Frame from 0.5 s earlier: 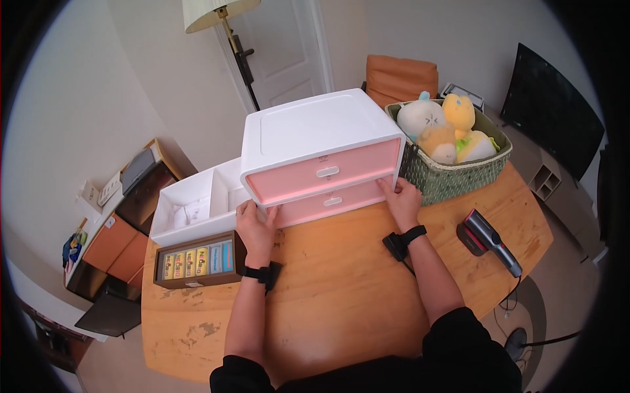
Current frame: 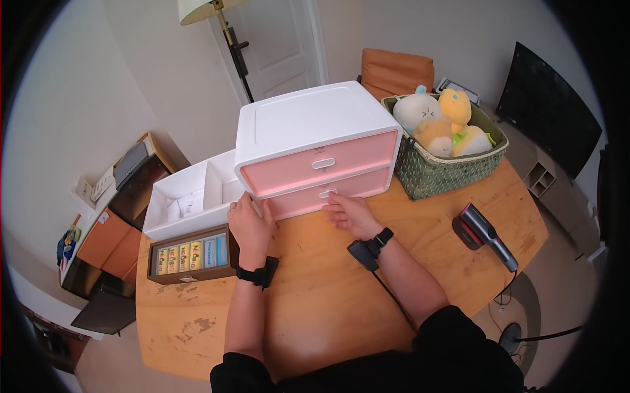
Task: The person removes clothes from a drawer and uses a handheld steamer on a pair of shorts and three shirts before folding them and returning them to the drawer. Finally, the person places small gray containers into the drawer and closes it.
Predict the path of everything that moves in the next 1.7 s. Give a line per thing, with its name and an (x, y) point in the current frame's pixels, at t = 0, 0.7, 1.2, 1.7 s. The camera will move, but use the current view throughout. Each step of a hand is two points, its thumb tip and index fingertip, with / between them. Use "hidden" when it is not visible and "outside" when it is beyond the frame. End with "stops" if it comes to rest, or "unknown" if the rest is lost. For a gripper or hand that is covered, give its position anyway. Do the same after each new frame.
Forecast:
pink plastic drawer: (328, 196) (327, 213) (322, 213) (328, 208)
left hand: (266, 203)/(251, 196) (277, 206)/(255, 201) (284, 212)/(257, 202) (278, 213)/(251, 202)
right hand: (331, 192)/(328, 201) (334, 216)/(342, 214) (319, 214)/(324, 205) (334, 203)/(329, 213)

